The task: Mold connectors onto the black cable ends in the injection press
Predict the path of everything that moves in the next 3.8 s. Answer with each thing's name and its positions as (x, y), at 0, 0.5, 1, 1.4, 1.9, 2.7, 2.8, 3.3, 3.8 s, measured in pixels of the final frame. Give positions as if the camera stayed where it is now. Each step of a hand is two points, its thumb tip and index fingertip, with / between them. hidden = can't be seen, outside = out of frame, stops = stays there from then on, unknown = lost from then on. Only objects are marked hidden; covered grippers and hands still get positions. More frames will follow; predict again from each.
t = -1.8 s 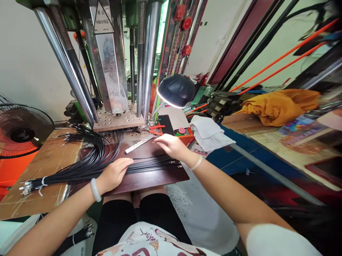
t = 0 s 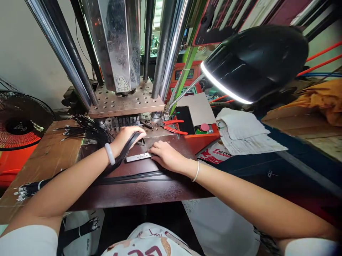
slotted metal jig bar: (139, 157) (143, 161) (147, 161) (149, 161) (152, 161) (157, 160) (158, 159) (147, 160) (148, 161)
small bunch of black cables: (124, 152) (129, 149) (145, 175) (150, 178) (151, 184) (150, 182) (150, 181) (145, 184) (148, 185)
left hand: (145, 134)/(145, 137) (148, 139)/(146, 138) (137, 153)/(144, 155) (142, 155)/(150, 159) (144, 159)/(146, 161) (139, 157)/(146, 162) (141, 160)/(147, 163) (134, 154)/(139, 157) (134, 158)/(141, 162)
right hand: (153, 156)/(150, 154) (145, 148)/(146, 151) (158, 156)/(154, 158) (155, 159)/(151, 161) (162, 156)/(161, 159) (192, 166)/(188, 168) (191, 163)/(189, 168) (167, 157)/(165, 160) (164, 163)/(160, 158)

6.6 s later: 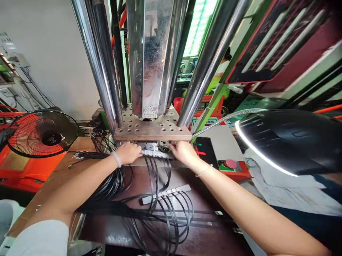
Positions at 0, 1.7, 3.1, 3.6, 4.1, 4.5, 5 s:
slotted metal jig bar: (166, 194) (166, 194) (147, 144) stops
slotted metal jig bar: (155, 153) hidden (157, 172) stops
small bunch of black cables: (168, 224) (168, 224) (143, 164) (143, 163) (144, 165) (144, 162) (143, 161)
small bunch of black cables: (155, 178) (138, 193) hidden hidden hidden hidden hidden
left hand: (142, 154)/(139, 150) (161, 160)/(159, 164) (137, 146)/(146, 141) (140, 145)/(144, 140) (140, 145)/(146, 141) (138, 145)/(142, 141) (132, 152)/(135, 142)

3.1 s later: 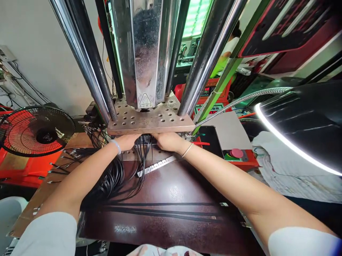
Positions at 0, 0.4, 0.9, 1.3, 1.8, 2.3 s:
left hand: (134, 140)/(143, 134) (137, 139)/(142, 133) (137, 139)/(143, 134) (135, 138)/(139, 134) (128, 147)/(131, 136) (106, 222)/(102, 214)
right hand: (158, 137)/(151, 132) (153, 139)/(151, 136) (150, 140)/(146, 135) (154, 138)/(150, 134) (162, 140)/(152, 132) (210, 241)/(201, 230)

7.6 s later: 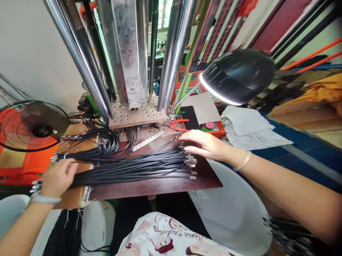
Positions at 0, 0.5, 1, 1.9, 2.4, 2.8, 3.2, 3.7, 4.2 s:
slotted metal jig bar: (149, 141) (151, 137) (166, 130) (166, 130) (166, 130) (166, 130) (156, 134) (148, 140) (151, 150)
large tied bundle of black cables: (128, 170) (124, 167) (130, 164) (144, 159) (145, 160) (141, 162) stops
small bunch of black cables: hidden hidden hidden (162, 138) (163, 136) (162, 134) (149, 140) (133, 139) (136, 143)
left hand: (83, 164)/(83, 162) (164, 174)/(155, 150) unknown
right hand: (179, 149)/(173, 141) (166, 131)/(163, 131) (163, 178)/(159, 158) (180, 168)/(175, 164) (180, 167)/(175, 163) (188, 154)/(184, 144) (167, 133)/(162, 133) (159, 140)/(156, 139) (151, 138)/(155, 142)

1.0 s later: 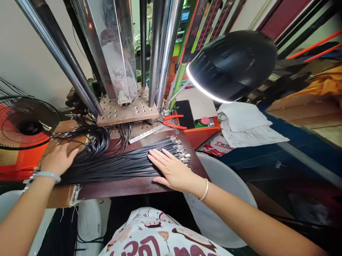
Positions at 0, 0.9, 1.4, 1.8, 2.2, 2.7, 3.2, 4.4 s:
slotted metal jig bar: (146, 134) (146, 134) (146, 134) (146, 134) (147, 133) (140, 139) (142, 150) hidden
large tied bundle of black cables: (118, 166) (130, 162) (130, 163) (126, 165) stops
small bunch of black cables: hidden (152, 138) (154, 136) (152, 133) (139, 139) (121, 140) (126, 143) (152, 159)
right hand: (153, 179)/(149, 158) (168, 169)/(164, 166) (169, 169)/(163, 165) (177, 156)/(171, 146) (158, 132)/(153, 132) (151, 139)/(148, 138) (142, 137)/(146, 141) (155, 145)/(150, 147)

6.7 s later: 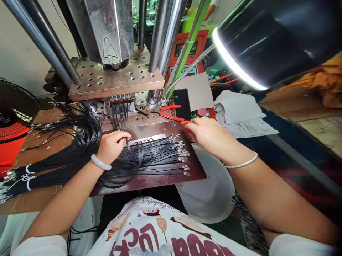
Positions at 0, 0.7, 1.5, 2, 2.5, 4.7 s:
slotted metal jig bar: (120, 101) (120, 101) (120, 101) (120, 101) (124, 106) (134, 126)
slotted metal jig bar: (146, 139) (147, 140) (137, 140) (139, 140) (139, 140) (138, 143)
small bunch of black cables: (120, 117) (120, 117) (120, 117) (120, 117) (124, 124) (87, 132)
left hand: (124, 137)/(131, 138) (127, 142)/(134, 144) (112, 137)/(115, 129) (105, 127)/(111, 119) (115, 110)/(116, 109) (78, 127)/(76, 133)
right hand: (186, 133)/(182, 135) (172, 145)/(171, 146) (161, 135)/(157, 138) (153, 120)/(148, 117) (138, 101)/(140, 105) (154, 139)/(154, 138)

